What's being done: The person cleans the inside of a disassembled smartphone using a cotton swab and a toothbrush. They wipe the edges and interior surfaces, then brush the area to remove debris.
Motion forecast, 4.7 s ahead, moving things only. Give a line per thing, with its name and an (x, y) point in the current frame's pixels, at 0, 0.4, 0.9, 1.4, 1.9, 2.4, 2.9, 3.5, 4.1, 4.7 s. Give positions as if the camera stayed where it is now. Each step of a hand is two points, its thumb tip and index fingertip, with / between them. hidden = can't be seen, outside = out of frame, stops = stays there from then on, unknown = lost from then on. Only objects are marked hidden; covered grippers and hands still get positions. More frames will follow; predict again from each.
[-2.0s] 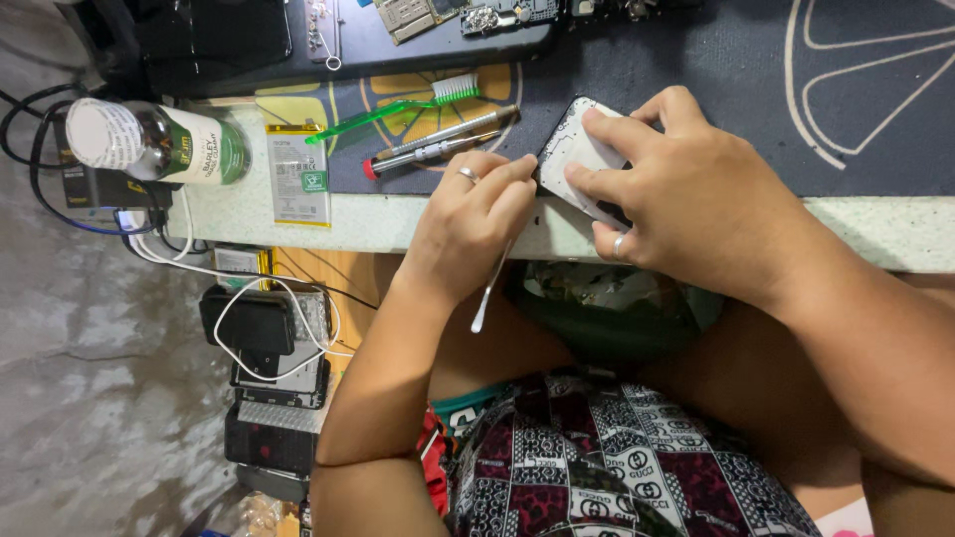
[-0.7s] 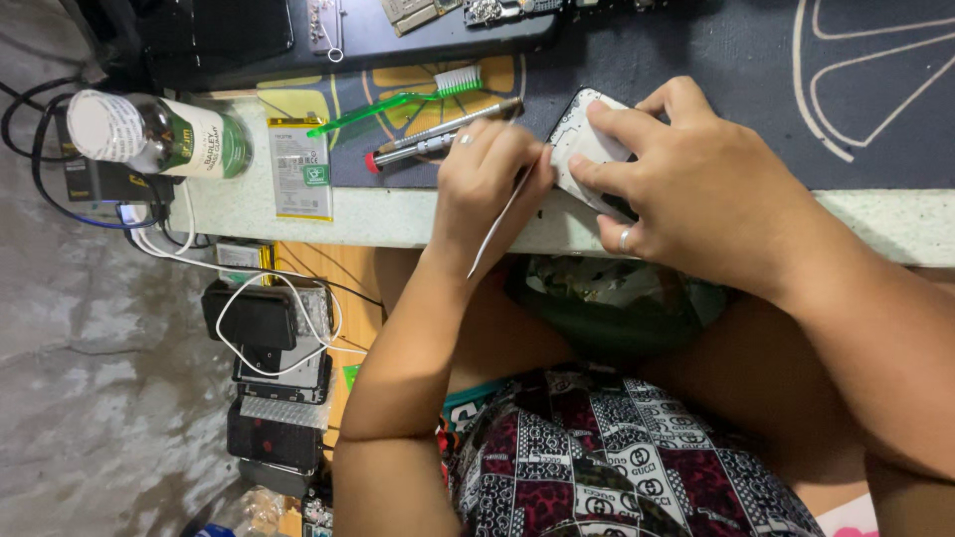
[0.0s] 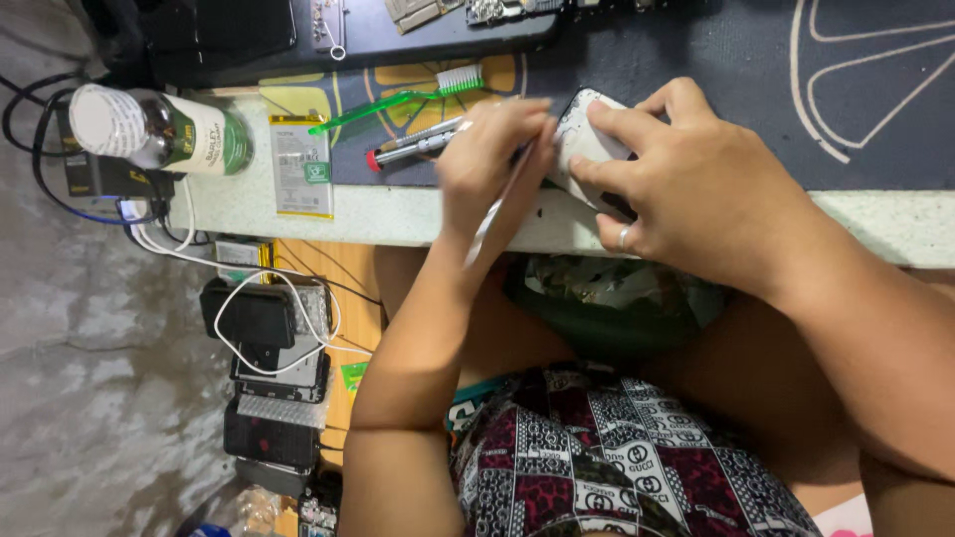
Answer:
disassembled smartphone frame: (651, 169) (635, 163) (645, 166) (637, 167) (638, 170) (636, 170) (630, 171) stops
thin metal pry tool: (503, 194) (482, 240) (484, 237) (474, 221) (462, 206) (475, 205) (458, 224) (495, 258) (480, 256) (473, 251)
left hand: (548, 133)/(535, 130) (524, 180)/(513, 180) (530, 190)/(519, 189) (521, 172)/(507, 177) (521, 162)/(506, 171) (521, 163)/(508, 167) (512, 174)/(499, 174) (526, 182)/(525, 174) (519, 189)/(516, 180) (512, 189)/(500, 191)
right hand: (605, 221)/(576, 170) (603, 226)/(578, 173) (547, 299)/(536, 267) (611, 229)/(587, 151) (609, 235)/(584, 153) (605, 234)/(583, 153) (605, 230)/(583, 150) (608, 233)/(584, 154) (607, 229)/(585, 151) (603, 232)/(579, 156)

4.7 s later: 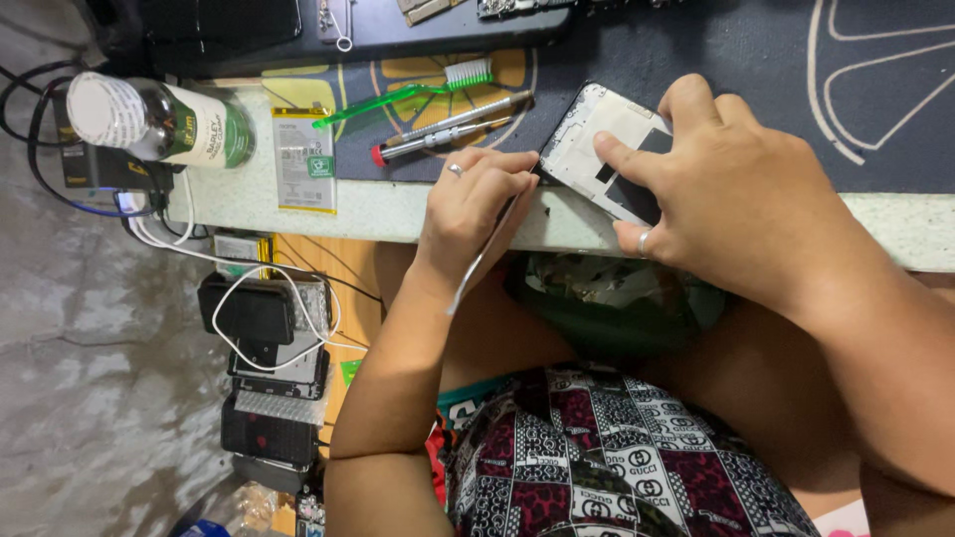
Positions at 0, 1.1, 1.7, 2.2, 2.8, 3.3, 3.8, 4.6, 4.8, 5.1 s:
disassembled smartphone frame: (652, 166) (656, 162) (657, 162) (656, 165) (656, 167) (663, 163) (650, 186) (638, 187) (640, 187) (646, 183)
thin metal pry tool: (488, 243) (502, 244) (518, 246) (520, 229) (515, 242) (543, 198) (500, 224) (490, 208) (493, 217) (507, 223)
left hand: (531, 179)/(520, 181) (541, 172)/(532, 171) (541, 180)/(547, 163) (547, 170)/(550, 157) (547, 174)/(554, 153) (561, 136)/(561, 123) (545, 155)/(535, 157) stops
right hand: (625, 227)/(603, 147) (628, 224)/(606, 142) (627, 227)/(605, 143) (625, 228)/(605, 144) (628, 230)/(606, 145) (635, 222)/(594, 153) (637, 246)/(588, 181) (634, 247)/(581, 186) (635, 245)/(576, 184) (634, 242)/(577, 178)

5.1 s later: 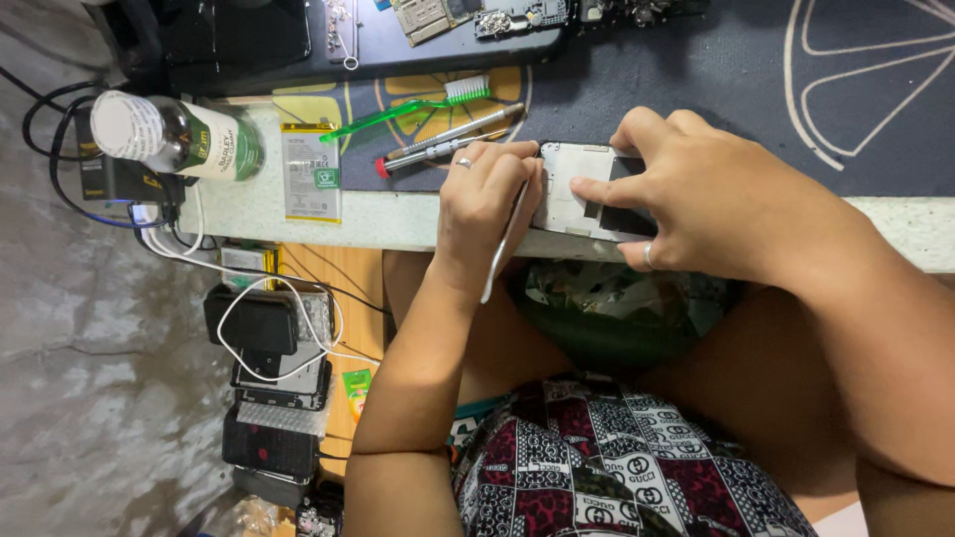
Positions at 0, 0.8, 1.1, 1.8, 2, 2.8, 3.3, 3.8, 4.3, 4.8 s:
thin metal pry tool: (506, 234) (519, 233) (517, 236) (528, 243) (518, 235) (526, 201) (544, 190) (473, 255) (414, 238) (463, 230)
left hand: (539, 164)/(528, 172) (546, 162)/(538, 171) (545, 166)/(536, 173) (549, 185)/(549, 175) (543, 190)/(540, 182) (545, 153)/(539, 144) (559, 160)/(554, 152) (522, 193)/(493, 187) (487, 195)/(489, 184) (527, 205)/(508, 194)
right hand: (629, 251)/(573, 191) (628, 253)/(575, 190) (627, 254)/(574, 191) (626, 258)/(576, 196) (626, 258)/(576, 197) (631, 256)/(577, 194) (629, 256)/(593, 198) (636, 253)/(576, 193) (631, 249)/(576, 200) (643, 255)/(571, 194)

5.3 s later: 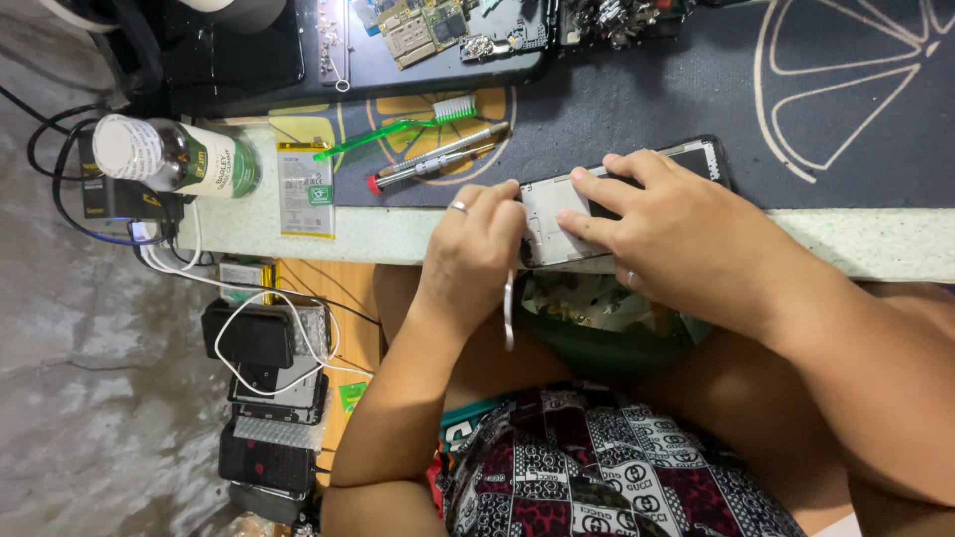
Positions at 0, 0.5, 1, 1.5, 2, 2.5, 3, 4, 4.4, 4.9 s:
disassembled smartphone frame: (624, 203) (620, 206) (624, 202) (619, 204) (622, 206) (622, 206) (622, 206) (622, 206) (611, 215) (610, 228)
thin metal pry tool: (510, 280) (469, 269) (489, 262) (485, 264) (453, 257) (454, 258) (455, 257) (441, 270) (467, 283) (466, 274)
left hand: (512, 225)/(514, 215) (513, 215)/(510, 207) (518, 209)/(514, 206) (500, 208)/(504, 194) (485, 212)/(479, 200) (486, 215)/(483, 203) (487, 215)/(483, 201) (479, 217)/(470, 204) (500, 222)/(491, 219) (500, 220)/(492, 215)
right hand: (629, 260)/(555, 206) (638, 264)/(558, 208) (633, 257)/(564, 205) (627, 251)/(566, 205) (517, 196)/(523, 188) (517, 189)/(529, 184) (532, 201)/(534, 202) (585, 131)/(599, 142) (622, 270)/(575, 194) (611, 287)/(572, 201)

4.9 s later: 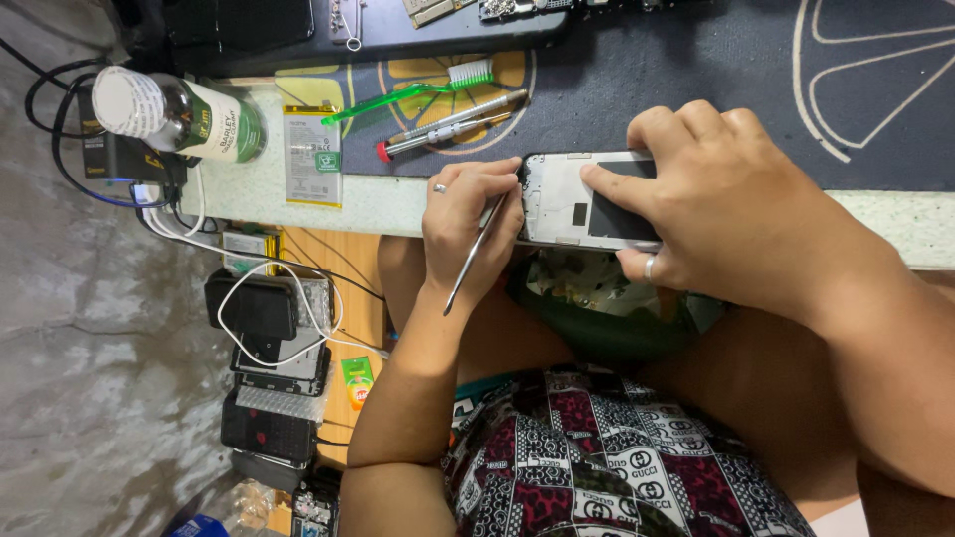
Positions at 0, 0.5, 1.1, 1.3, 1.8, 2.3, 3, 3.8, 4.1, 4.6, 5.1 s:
disassembled smartphone frame: (634, 201) (635, 206) (639, 209) (637, 207) (638, 209) (642, 207) (650, 181) (626, 165) (625, 160) (627, 163) (624, 169)
thin metal pry tool: (479, 245) (484, 243) (502, 233) (478, 214) (476, 219) (477, 213) (474, 228) (488, 265) (560, 171) (522, 217) (555, 184)
left hand: (517, 189)/(510, 183) (519, 190)/(514, 183) (529, 178)/(523, 173) (525, 172)/(516, 164) (525, 169)/(516, 163) (528, 169)/(518, 165) (535, 180)/(529, 178) (530, 204)/(523, 205) (596, 124)/(592, 122) (566, 161)/(556, 163) (608, 119)/(599, 115)
right hand: (632, 265)/(597, 171) (628, 268)/(596, 172) (628, 270)/(595, 178) (627, 269)/(595, 180) (628, 271)/(595, 188) (629, 267)/(598, 185) (674, 240)/(605, 170) (648, 216)/(596, 185) (651, 213)/(602, 193) (652, 212)/(592, 182) (653, 212)/(611, 199)

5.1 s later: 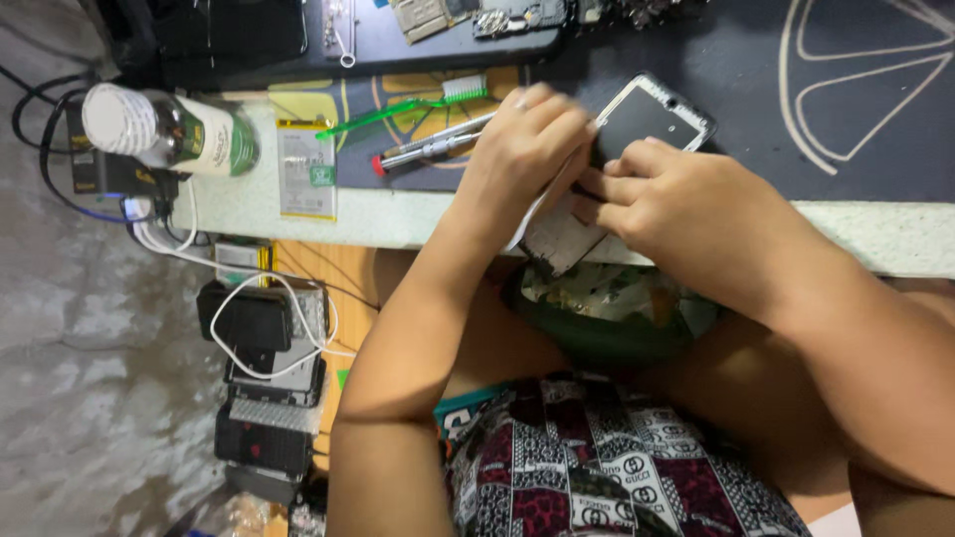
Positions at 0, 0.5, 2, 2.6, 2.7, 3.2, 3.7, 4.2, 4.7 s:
thin metal pry tool: (548, 191) (579, 157) (476, 249) (491, 238) (476, 251) (573, 145) (593, 129) (501, 234) (551, 159)
left hand: (597, 127)/(589, 124) (618, 115)/(611, 108) (522, 206)/(512, 203) (540, 190)/(529, 187) (532, 196)/(521, 196) (616, 113)/(604, 108) (629, 97)/(610, 97) (542, 179)/(531, 185) (596, 121)/(575, 128)
right hand: (642, 217)/(602, 205) (638, 225)/(625, 224) (639, 214)/(585, 192) (642, 218)/(587, 191) (644, 219)/(586, 190) (635, 226)/(602, 202) (633, 216)/(595, 197) (625, 217)/(575, 191) (620, 225)/(590, 207)

